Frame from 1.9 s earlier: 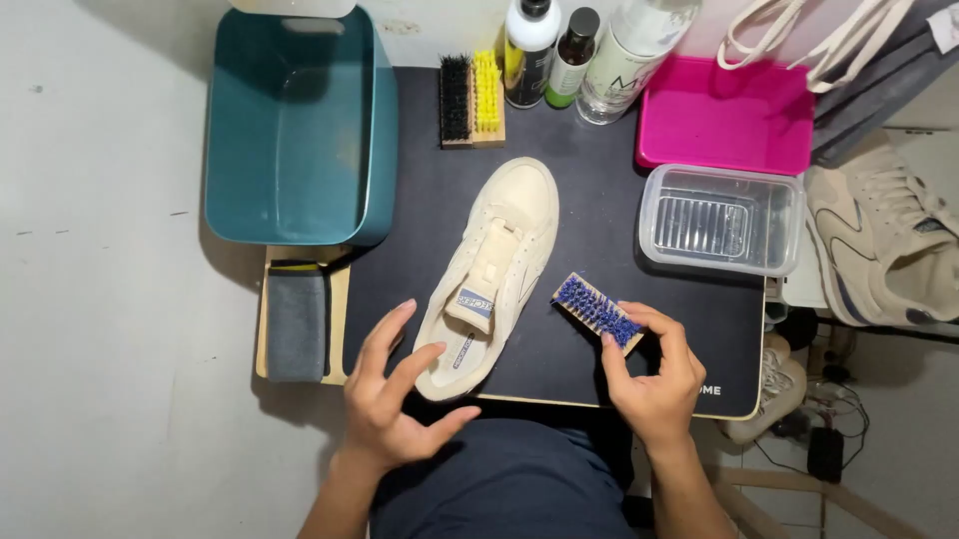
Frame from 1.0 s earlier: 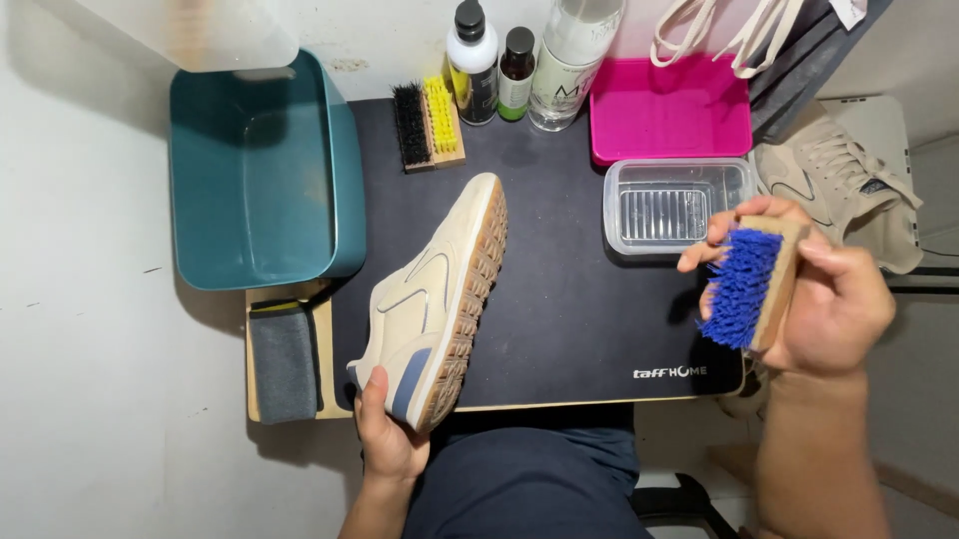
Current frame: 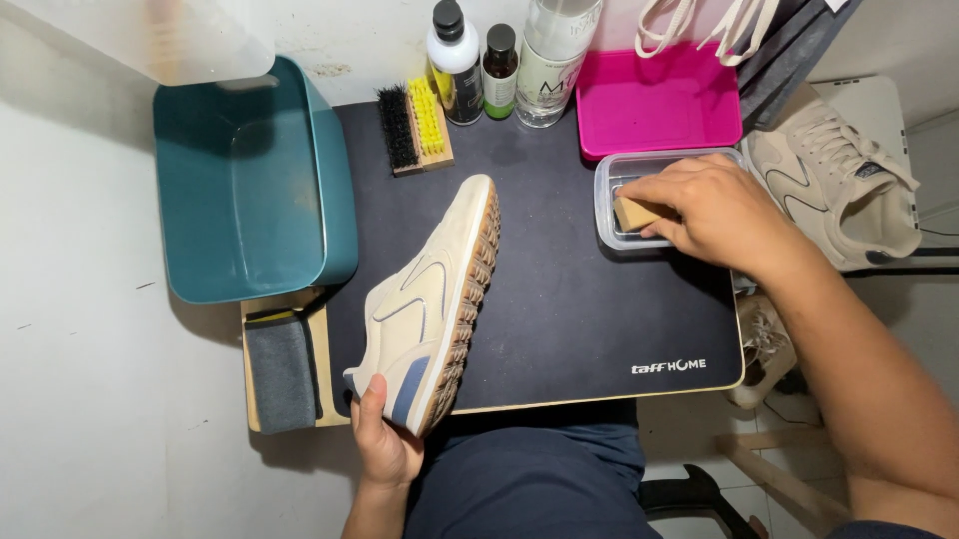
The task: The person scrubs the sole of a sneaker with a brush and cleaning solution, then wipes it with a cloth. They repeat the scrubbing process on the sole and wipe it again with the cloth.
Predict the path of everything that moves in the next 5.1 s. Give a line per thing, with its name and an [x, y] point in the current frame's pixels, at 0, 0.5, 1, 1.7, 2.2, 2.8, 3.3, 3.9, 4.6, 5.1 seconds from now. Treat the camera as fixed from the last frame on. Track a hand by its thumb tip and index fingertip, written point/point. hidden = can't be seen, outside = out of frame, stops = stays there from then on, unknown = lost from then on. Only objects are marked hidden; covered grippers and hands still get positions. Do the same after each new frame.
cream sneaker with gum sole and no laces: [430, 305] [431, 306] [434, 307] [434, 307] [437, 308] [441, 312] [443, 315] [451, 322] [489, 315] [492, 313]
wooden brush with blue bristles: [644, 210] [650, 215] [656, 216] [659, 204] [657, 218] [655, 208] [651, 213] [655, 208] [653, 215] [691, 198]
left hand: [375, 378]/[382, 341] [378, 380]/[380, 340] [378, 378]/[386, 341] [378, 379]/[385, 341] [385, 381]/[384, 341] [387, 392]/[364, 363] [449, 434]/[372, 374] [466, 440]/[381, 378] [448, 412]/[411, 344] [419, 411]/[428, 364]
right hand: [647, 230]/[625, 194] [662, 233]/[632, 198] [672, 232]/[637, 200] [690, 211]/[654, 199] [698, 227]/[635, 202] [669, 224]/[645, 192] [665, 227]/[637, 196] [669, 227]/[640, 192] [662, 240]/[638, 193] [694, 231]/[692, 170]

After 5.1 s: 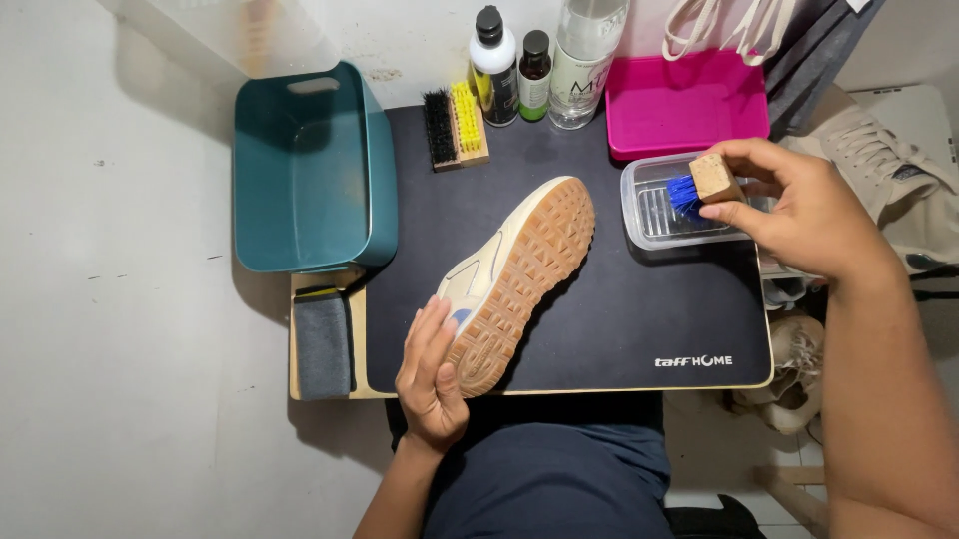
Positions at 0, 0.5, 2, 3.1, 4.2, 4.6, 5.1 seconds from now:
cream sneaker with gum sole and no laces: [514, 281] [516, 280] [507, 269] [504, 277] [492, 272] [486, 272] [481, 272]
wooden brush with blue bristles: [706, 184] [669, 199] [680, 195] [713, 180] [708, 181] [666, 205] [482, 314]
left hand: [443, 366]/[453, 325] [439, 361]/[459, 325] [417, 364]/[443, 307] [498, 350]/[436, 305] [488, 346]/[429, 300] [476, 346]/[424, 299] [483, 342]/[429, 305]
right hand: [708, 215]/[707, 158] [664, 222]/[669, 177] [677, 214]/[684, 174] [707, 211]/[716, 166] [704, 193]/[719, 163] [664, 217]/[662, 190] [466, 330]/[467, 285]

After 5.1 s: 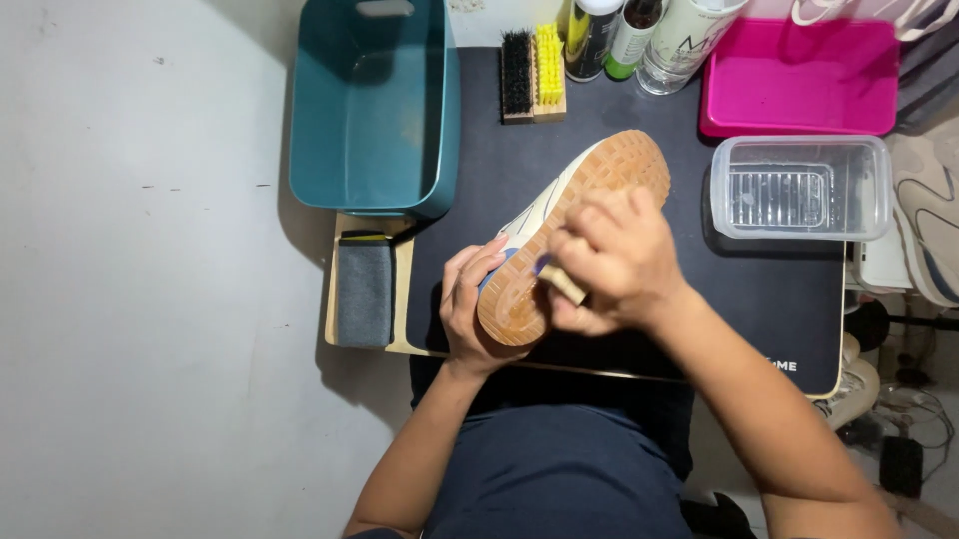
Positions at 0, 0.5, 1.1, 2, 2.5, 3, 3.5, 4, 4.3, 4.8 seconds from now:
wooden brush with blue bristles: [566, 279] [498, 334] [502, 344] [584, 200] [598, 182] [579, 186] [603, 203] [595, 274] [512, 354] [536, 344]
left hand: [555, 309]/[502, 262] [525, 294]/[500, 261] [503, 274]/[500, 253] [546, 300]/[505, 261] [548, 298]/[507, 260] [551, 307]/[511, 265] [552, 307]/[508, 265] [554, 311]/[509, 261] [510, 285]/[504, 264] [533, 303]/[504, 268]
right hand: [547, 293]/[551, 245] [470, 416]/[450, 375] [473, 406]/[477, 348] [555, 212]/[584, 180] [569, 191]/[596, 163] [549, 195]/[579, 163] [576, 217]/[606, 181] [572, 289]/[588, 250] [475, 428]/[477, 390] [504, 404]/[508, 348]

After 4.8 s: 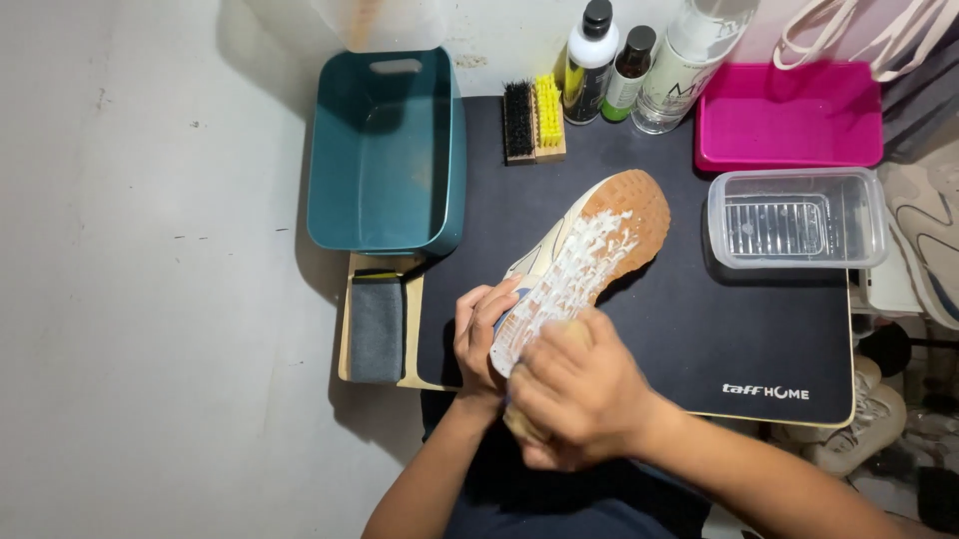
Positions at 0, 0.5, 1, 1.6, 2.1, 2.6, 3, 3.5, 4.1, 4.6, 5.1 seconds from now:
cream sneaker with gum sole and no laces: [577, 274] [572, 271] [566, 272] [569, 265] [570, 266] [573, 261] [577, 254] [580, 261] stops
wooden brush with blue bristles: [545, 374] [626, 264] [633, 230] [609, 268] [624, 245] [562, 328] [567, 322] [572, 324] stops
left hand: [542, 334]/[513, 300] [564, 340]/[518, 296] [558, 350]/[510, 295] [549, 331]/[517, 289] [555, 332]/[521, 291] [549, 353]/[490, 311] [554, 348]/[495, 313] [549, 349]/[495, 317] [559, 347]/[499, 325] stops
right hand: [517, 435]/[518, 379] [603, 271]/[618, 243] [616, 234]/[636, 214] [578, 270]/[606, 243] [599, 248]/[625, 226] [544, 353]/[553, 295] [556, 334]/[560, 291] [556, 340]/[567, 292] [552, 358]/[573, 302] stops

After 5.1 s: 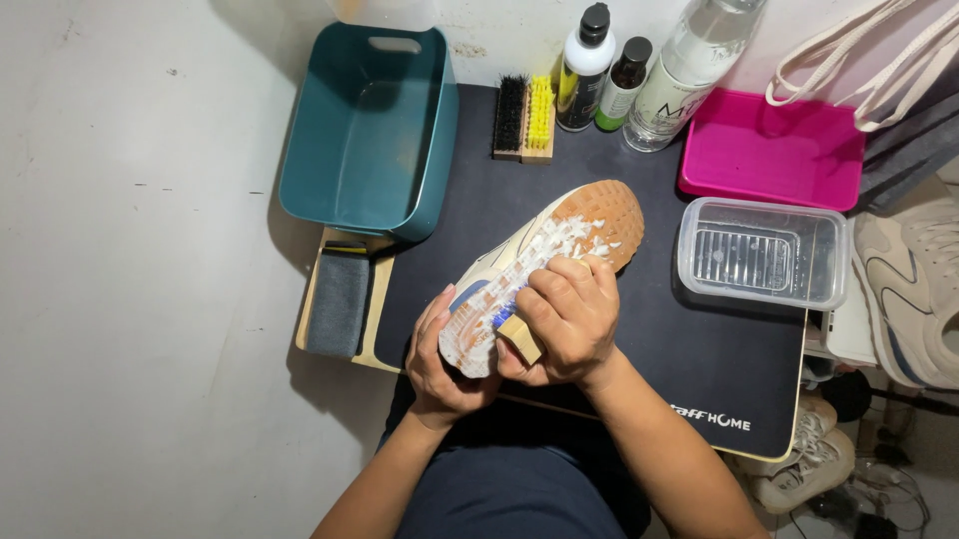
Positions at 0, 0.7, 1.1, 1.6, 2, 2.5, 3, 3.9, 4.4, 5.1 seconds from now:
cream sneaker with gum sole and no laces: [539, 275] [532, 282] [527, 278] [530, 274] [527, 262] [523, 268] [529, 270] [521, 278] stops
wooden brush with blue bristles: [520, 334] [522, 338] [517, 334] [520, 328] [464, 377] [619, 259] [525, 333] [550, 247] [532, 267] [553, 237]
left hand: [506, 346]/[446, 315] [507, 361]/[444, 320] [502, 354]/[443, 317] [501, 343]/[455, 282] [462, 301]/[459, 275] [488, 325]/[456, 273] [484, 323]/[461, 276] [498, 339]/[461, 282] [492, 337]/[463, 283] [499, 333]/[464, 281]
right hand: [491, 355]/[523, 305] [493, 358]/[523, 312] [491, 357]/[520, 305] [490, 347]/[523, 303] [431, 439]/[445, 384] [658, 252]/[612, 246] [506, 362]/[517, 317] [522, 241]/[551, 223] [498, 285]/[525, 253] [519, 229]/[550, 221]

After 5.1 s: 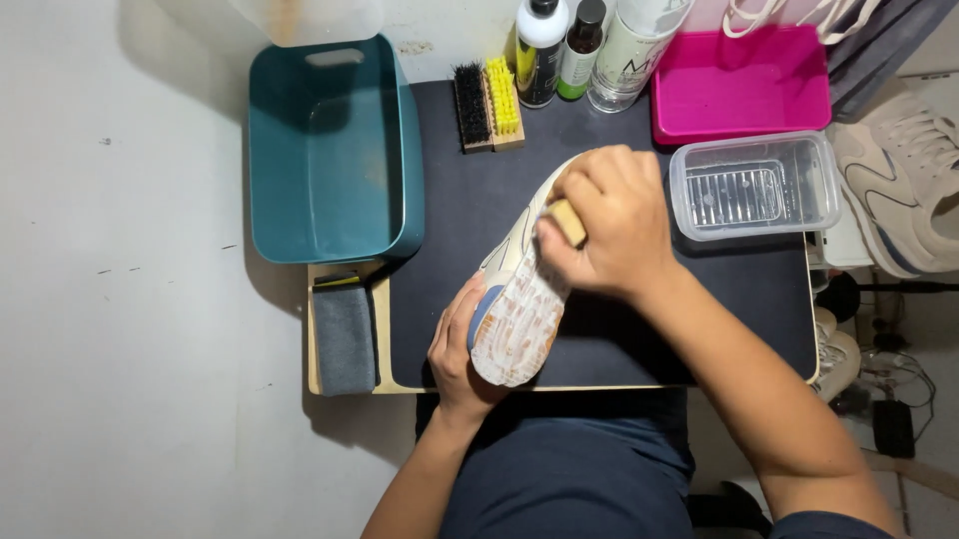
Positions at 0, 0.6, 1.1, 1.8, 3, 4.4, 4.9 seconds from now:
wooden brush with blue bristles: [568, 222] [522, 344] [550, 266] [527, 389] [541, 377] [551, 335] [583, 259]
left hand: [530, 330]/[481, 286] [515, 339]/[482, 295] [528, 339]/[486, 293] [516, 329]/[484, 296] [503, 331]/[482, 300] [530, 338]/[484, 299] [538, 347]/[489, 300]
right hand: [532, 222]/[560, 205] [503, 361]/[516, 314] [518, 278]/[547, 239] [496, 459]/[493, 425] [525, 451]/[523, 406] [522, 343]/[550, 305] [552, 261]/[579, 233]

